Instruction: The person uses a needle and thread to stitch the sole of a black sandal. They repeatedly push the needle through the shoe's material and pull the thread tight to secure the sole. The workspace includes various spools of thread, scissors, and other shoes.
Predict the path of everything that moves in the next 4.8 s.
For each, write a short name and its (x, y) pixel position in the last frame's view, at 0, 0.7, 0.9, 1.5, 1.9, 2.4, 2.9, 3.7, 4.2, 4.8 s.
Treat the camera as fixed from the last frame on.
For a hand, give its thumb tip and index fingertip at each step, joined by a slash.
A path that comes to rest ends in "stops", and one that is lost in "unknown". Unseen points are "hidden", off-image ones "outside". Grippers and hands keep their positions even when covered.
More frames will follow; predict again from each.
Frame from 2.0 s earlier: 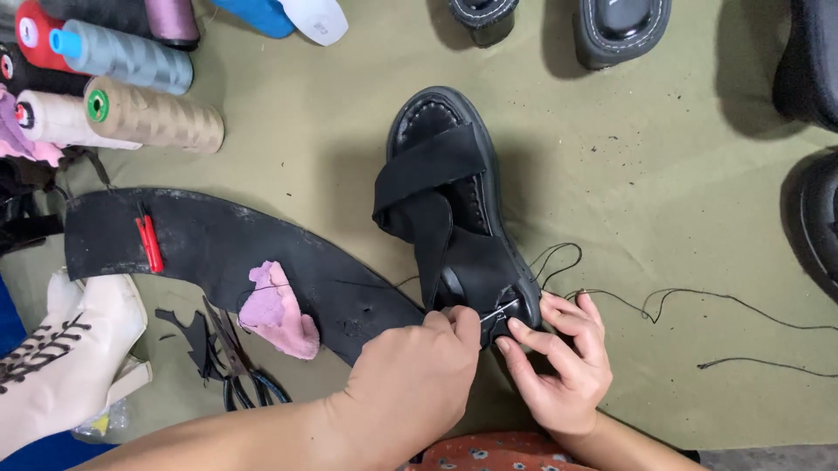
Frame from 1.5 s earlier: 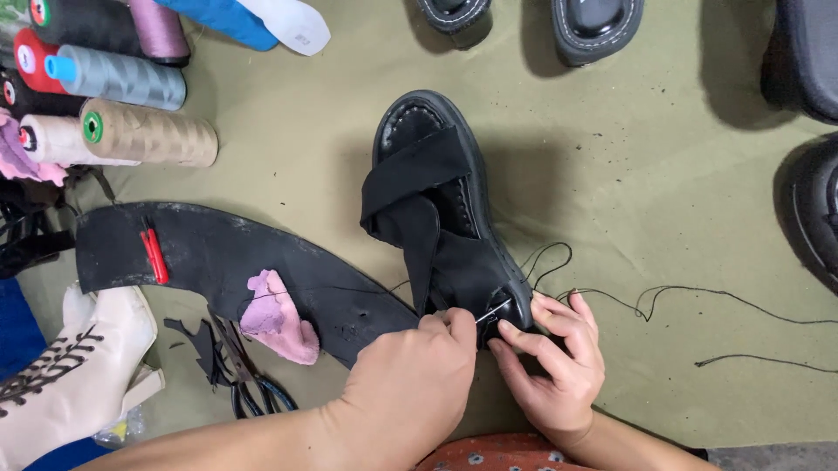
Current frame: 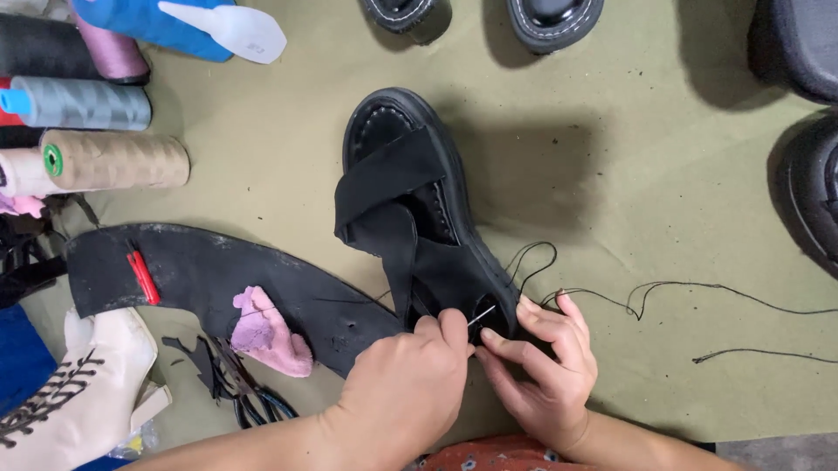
black cross-strap sandal: (419, 220) (403, 234) (394, 253) (416, 233) (422, 233) (421, 235) (382, 305) stops
wooden-handled stitching awl: (469, 324) (434, 340) (424, 346) (446, 341) (464, 336) (462, 331) (411, 390) (417, 389) stops
long black thread: (638, 304) (638, 304) (638, 304) (638, 304) (638, 304) (638, 304) (778, 359) (520, 293) (545, 274) (543, 288)
left hand: (468, 345)/(444, 347) (446, 353)/(425, 328) (441, 356)/(420, 327) (443, 361)/(424, 359) (467, 352)/(441, 361) (463, 343)/(441, 361) (404, 402)/(398, 406) (410, 396)/(393, 403) stops
right hand: (480, 342)/(488, 338) (468, 370)/(513, 350) (455, 386)/(512, 309) (474, 325)/(502, 304) (488, 319)/(513, 310) (490, 319)/(516, 309) (496, 322)/(442, 248) (487, 243)/(478, 265) (535, 312)/(529, 310) (516, 339)/(529, 330)

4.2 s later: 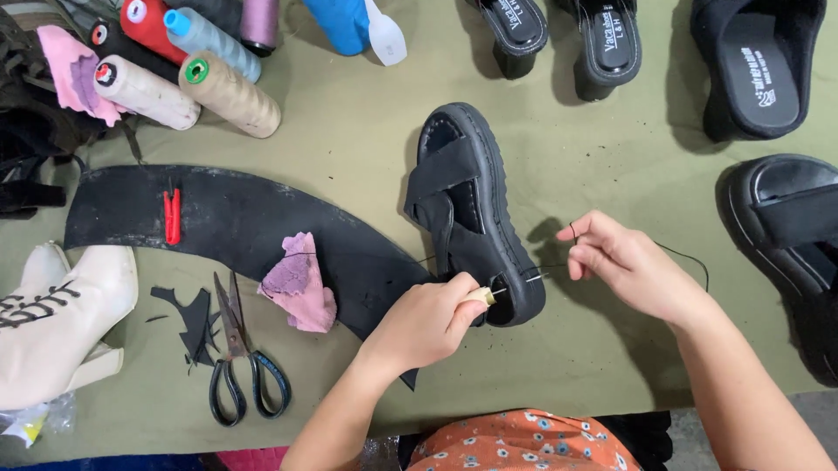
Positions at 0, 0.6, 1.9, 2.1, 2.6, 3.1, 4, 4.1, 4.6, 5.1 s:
wooden-handled stitching awl: (483, 297) (485, 294) (497, 287) (497, 289) (498, 286) (519, 271) (530, 282) (524, 280) (520, 278) (514, 284)
long black thread: (574, 242) (571, 251) (570, 240) (558, 243) (551, 242) (606, 223) (672, 271) stops
left hand: (476, 300)/(455, 312) (479, 300)/(460, 312) (493, 293)/(492, 301) (492, 293)/(492, 303) (495, 287)/(493, 299) (511, 271)/(519, 289) (543, 302)/(514, 274) (530, 296)/(513, 273) (534, 283)/(511, 251) (522, 290)/(516, 251)
right hand: (579, 247)/(571, 252) (558, 274)/(569, 266) (578, 243)/(571, 234) (558, 236)/(559, 227) (560, 250)/(553, 250) (619, 216)/(618, 223) (542, 268)/(563, 222) (537, 271)/(563, 223) (530, 268)/(559, 231) (528, 268)/(556, 223)

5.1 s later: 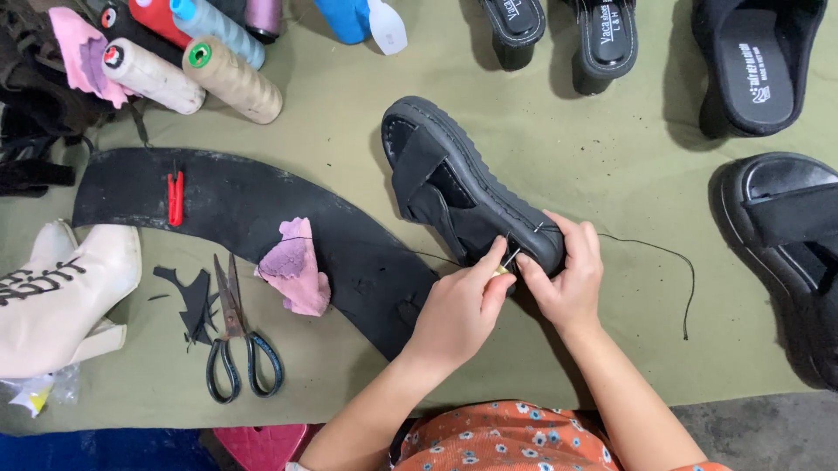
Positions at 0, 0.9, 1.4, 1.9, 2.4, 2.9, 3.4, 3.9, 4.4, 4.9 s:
wooden-handled stitching awl: (500, 271) (502, 271) (477, 297) (470, 271) (475, 276) (448, 207) (447, 209) (446, 212) (449, 228) (448, 227)
long black thread: (648, 245) (648, 245) (648, 245) (648, 245) (501, 241) (489, 258) (439, 247) (446, 259) (472, 255) (446, 253)
left hand: (508, 277)/(505, 239) (501, 287)/(503, 236) (472, 320)/(508, 251) (464, 285)/(469, 230) (509, 313)/(473, 261) (455, 224)/(454, 208) (459, 221)/(452, 207) (459, 222)/(455, 204) (457, 230)/(459, 209) (458, 230)/(456, 207)
right hand: (516, 257)/(546, 213) (516, 256)/(544, 208) (524, 249)/(549, 205) (574, 249)/(574, 220) (529, 245)/(528, 247) (523, 268)/(528, 274) (498, 250)/(491, 243) (509, 264)/(501, 254) (521, 265)/(525, 271) (507, 260)/(491, 254)

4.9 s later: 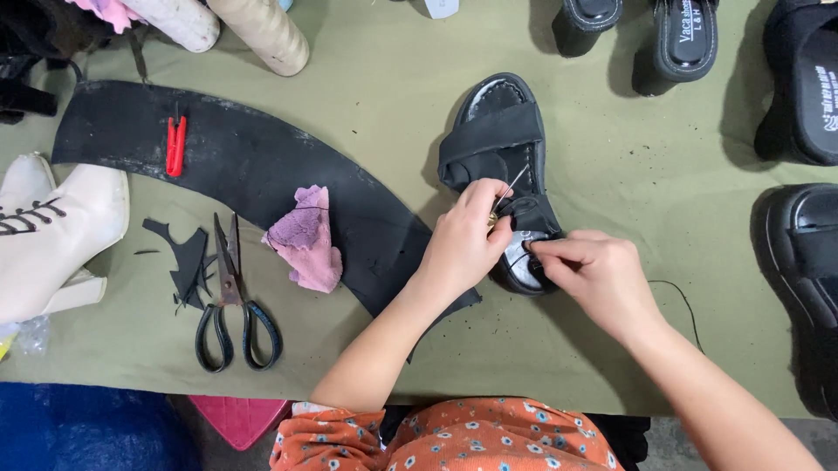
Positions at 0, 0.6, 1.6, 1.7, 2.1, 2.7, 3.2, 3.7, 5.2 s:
black cross-strap sandal: (504, 181) (502, 180) (510, 180) (511, 181) (511, 183) (511, 183) (511, 183) (511, 183) (553, 173)
wooden-handled stitching awl: (494, 216) (491, 217) (497, 209) (497, 209) (457, 322) (471, 293) (522, 245) (541, 240) (564, 213)
long black thread: (532, 249) (561, 239) (648, 235) (653, 250) (694, 386) (608, 242) (664, 229) (728, 237) (768, 289)
left hand: (503, 220)/(506, 195) (501, 221)/(505, 198) (506, 219)/(511, 201) (509, 219)/(517, 198) (476, 286)/(474, 311) (477, 305)/(478, 298) (528, 192)/(535, 218) (571, 192)/(583, 215) (591, 209)/(597, 229)
right hand: (548, 257)/(533, 249) (566, 245)/(563, 253) outside unknown

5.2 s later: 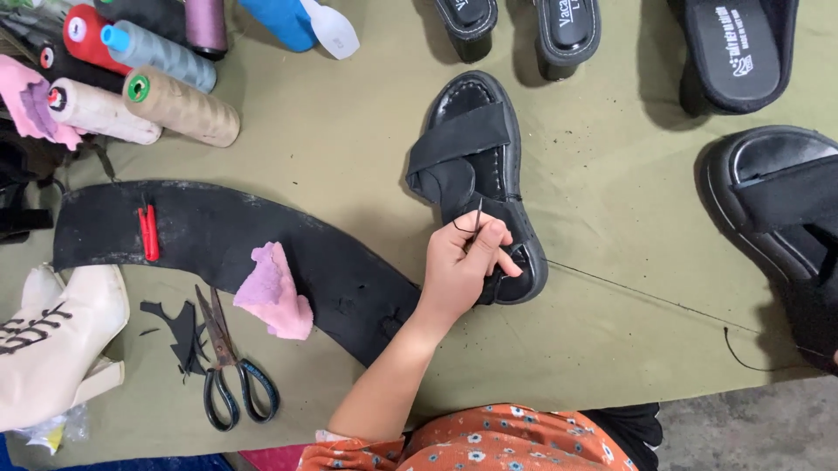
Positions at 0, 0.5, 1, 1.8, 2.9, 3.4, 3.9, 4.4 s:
black cross-strap sandal: (479, 186) (476, 197) (476, 197) (459, 197) (441, 213) (442, 218) (438, 211) (437, 209)
wooden-handled stitching awl: (474, 235) (370, 320) (231, 319) (407, 291) (449, 308) (433, 296) (421, 289) (418, 285)
long black thread: (642, 293) (689, 228) (648, 273) (624, 264) (640, 286) (642, 279) (641, 273) (638, 269)
left hand: (498, 226)/(510, 244) (391, 261)/(412, 263) (246, 307)/(235, 280) (432, 286)/(428, 289) (449, 311)/(452, 303) (442, 293)/(446, 295) (435, 286)/(442, 289) (435, 290)/(443, 289)

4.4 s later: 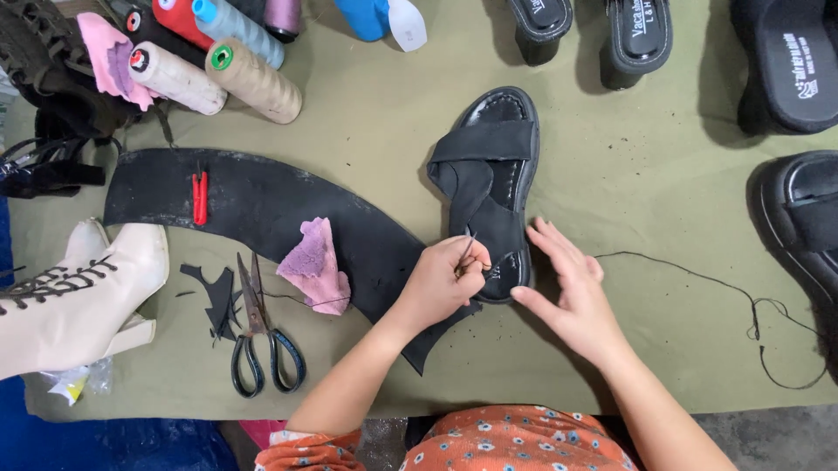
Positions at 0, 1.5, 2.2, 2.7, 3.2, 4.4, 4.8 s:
black cross-strap sandal: (488, 194) (469, 177) (482, 171) (461, 190) (459, 187) stops
wooden-handled stitching awl: (461, 264) (446, 288) (394, 242) (478, 270) (477, 259) (478, 252) (483, 253)
long black thread: (681, 268) (586, 230) (602, 234) stops
left hand: (476, 271)/(485, 270) (459, 252)/(470, 239) (408, 247)/(395, 202) (479, 277)/(493, 245) (473, 264)/(496, 237) (473, 258)/(500, 234) (478, 263)/(496, 237)
right hand: (511, 293)/(528, 232) (583, 220)/(578, 231) (517, 257)/(543, 223) (525, 271)/(543, 254) (522, 266)/(522, 259) (522, 261)/(521, 245) (521, 262)/(520, 246)

